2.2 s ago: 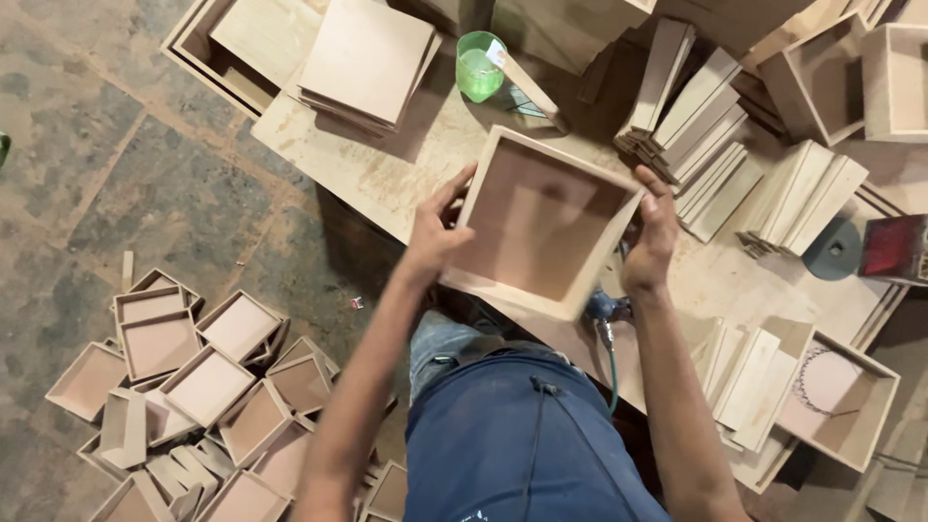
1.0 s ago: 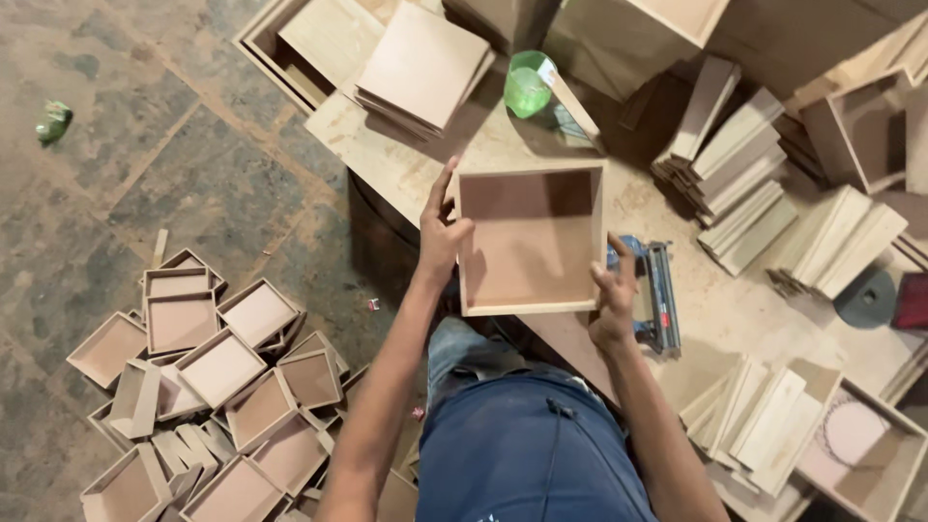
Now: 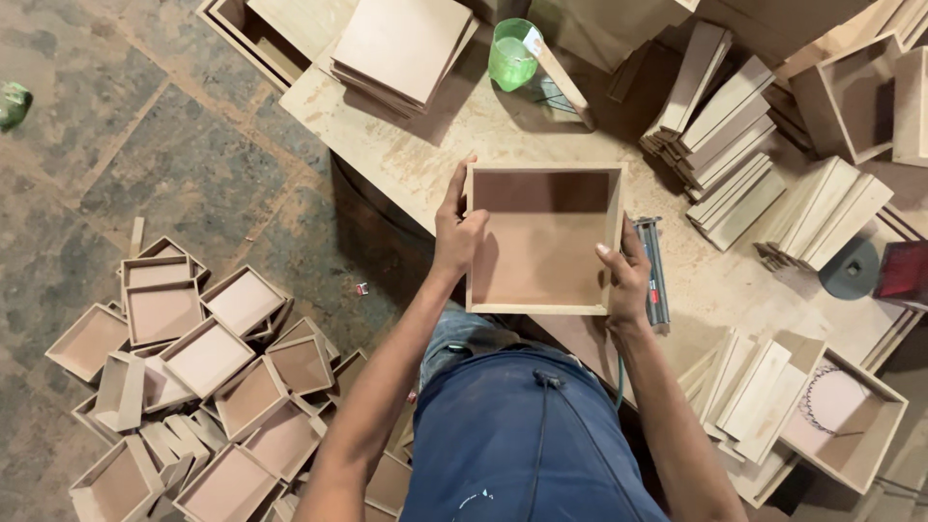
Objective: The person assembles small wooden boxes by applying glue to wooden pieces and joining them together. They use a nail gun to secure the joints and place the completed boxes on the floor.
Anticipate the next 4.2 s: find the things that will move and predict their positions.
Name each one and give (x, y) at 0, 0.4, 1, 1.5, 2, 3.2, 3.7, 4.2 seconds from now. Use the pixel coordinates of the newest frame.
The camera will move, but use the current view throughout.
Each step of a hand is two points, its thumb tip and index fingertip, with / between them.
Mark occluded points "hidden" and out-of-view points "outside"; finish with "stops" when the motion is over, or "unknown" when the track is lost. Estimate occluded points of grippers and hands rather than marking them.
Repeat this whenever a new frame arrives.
shallow square wooden box: (544, 239) (499, 239) (276, 332) (259, 520) outside outside hidden hidden
left hand: (481, 218)/(467, 158) (442, 242)/(430, 205) (298, 358)/(280, 335) (287, 503)/(299, 501) outside (309, 424)/(316, 421) (430, 375)/(423, 379) (510, 359)/(488, 360)
right hand: (601, 252)/(615, 211) (567, 241)/(564, 206) (357, 285)/(353, 255) (362, 383)/(373, 374) (339, 465)/(347, 452) unknown

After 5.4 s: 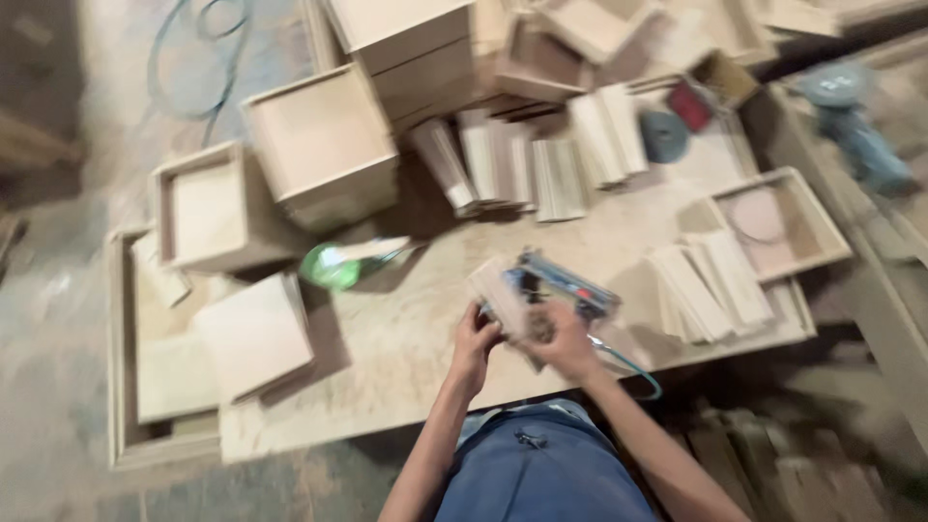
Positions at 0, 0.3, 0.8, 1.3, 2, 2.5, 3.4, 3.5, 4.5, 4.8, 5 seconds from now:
bunch of grooved wooden slats: (505, 304) (370, 369) (344, 406) (358, 352) (357, 354) (363, 358) (364, 356) (364, 356) (373, 355) (372, 354) (370, 362)
flat wooden glue stick: (365, 251) (365, 251) (378, 260) (403, 328) (420, 332) (403, 330) (419, 322) (422, 334) (419, 340) (407, 393) (405, 348)
left hand: (496, 325)/(490, 299) (378, 350)/(381, 340) (347, 386)/(353, 383) (372, 365)/(353, 344) (365, 367)/(352, 346) (375, 372)/(363, 348) (369, 371)/(356, 346) (369, 370)/(356, 345) (378, 367)/(367, 349) stops
right hand: (526, 335)/(537, 313) (403, 299)/(400, 271) (372, 288)/(372, 269) (411, 367)/(396, 336) (432, 364)/(414, 339) (411, 371)/(394, 344) (430, 359)/(414, 332) (430, 366)/(416, 338) (430, 375)/(410, 355) (425, 405)/(400, 392) (426, 377)/(406, 359)

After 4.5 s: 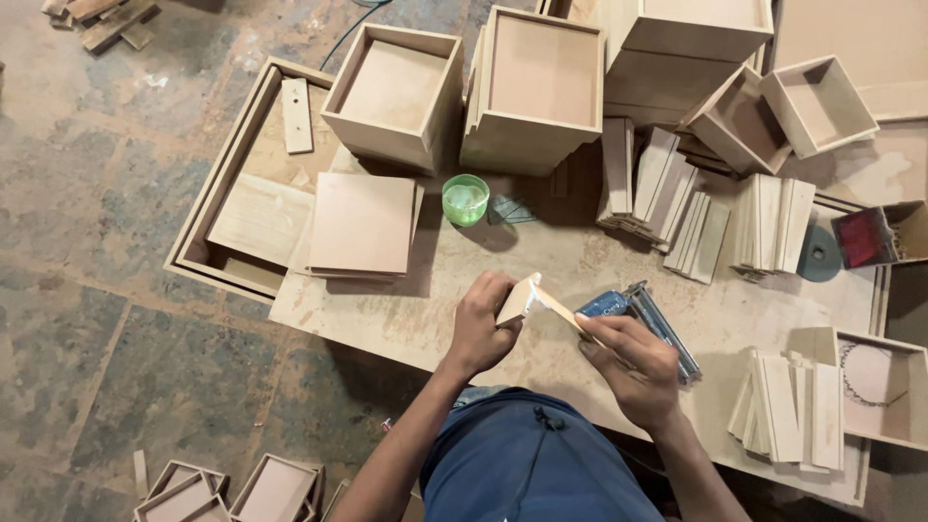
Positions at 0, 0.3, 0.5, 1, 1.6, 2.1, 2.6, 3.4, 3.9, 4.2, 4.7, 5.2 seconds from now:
bunch of grooved wooden slats: (518, 300) (516, 299) (513, 305) (525, 311) (524, 315) (454, 275) (470, 286) (456, 278) (449, 271) (466, 276) (472, 281) (473, 297)
flat wooden glue stick: (560, 310) (525, 352) (542, 309) (562, 285) (570, 272) (546, 309) (536, 303) (561, 302) (561, 301) (542, 313) (526, 310) (560, 260)
left hand: (515, 313)/(516, 292) (513, 314)/(513, 289) (512, 313)/(516, 289) (520, 323)/(526, 295) (520, 324)/(523, 302) (419, 263)/(450, 258) (428, 268)/(462, 263) (408, 267)/(443, 255) (398, 265)/(437, 251) (412, 269)/(456, 257) (417, 271)/(462, 262) (417, 280)/(467, 270)
right hand: (582, 348)/(578, 320) (564, 373)/(555, 349) (573, 348)/(571, 321) (586, 328)/(590, 300) (585, 319)/(592, 289) (562, 353)/(566, 321) (553, 343)/(559, 310) (589, 335)/(583, 314) (592, 339)/(592, 314) (558, 351)/(559, 320) (546, 358)/(545, 327) (570, 310)/(582, 279)

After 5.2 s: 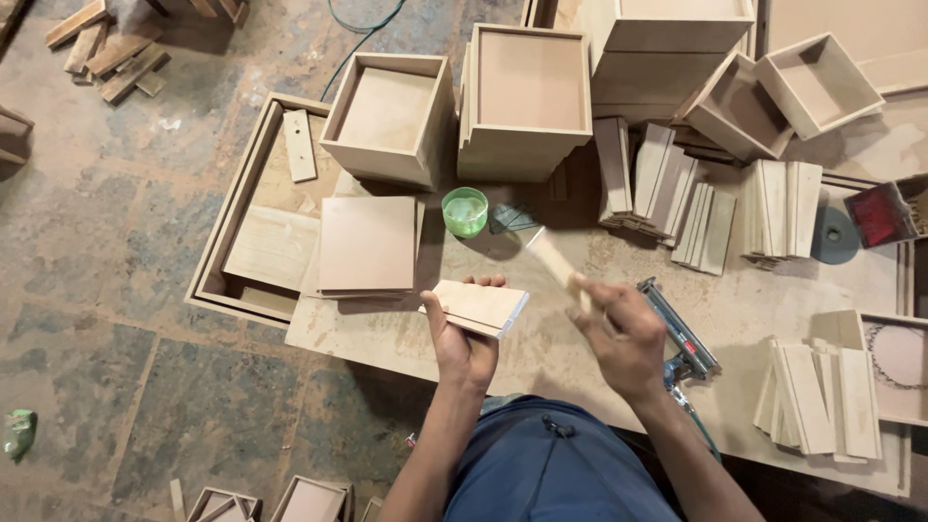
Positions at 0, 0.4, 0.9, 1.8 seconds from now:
bunch of grooved wooden slats: (476, 307) (443, 319) (471, 338) (521, 332)
flat wooden glue stick: (557, 265) (508, 228) (492, 217) (723, 239)
left hand: (419, 296)/(468, 282) (403, 314)/(431, 302) (469, 330)/(460, 312) (519, 331)/(512, 321)
right hand: (572, 314)/(580, 282) (517, 248)/(526, 225) (502, 231)/(507, 213) (683, 242)/(703, 240)

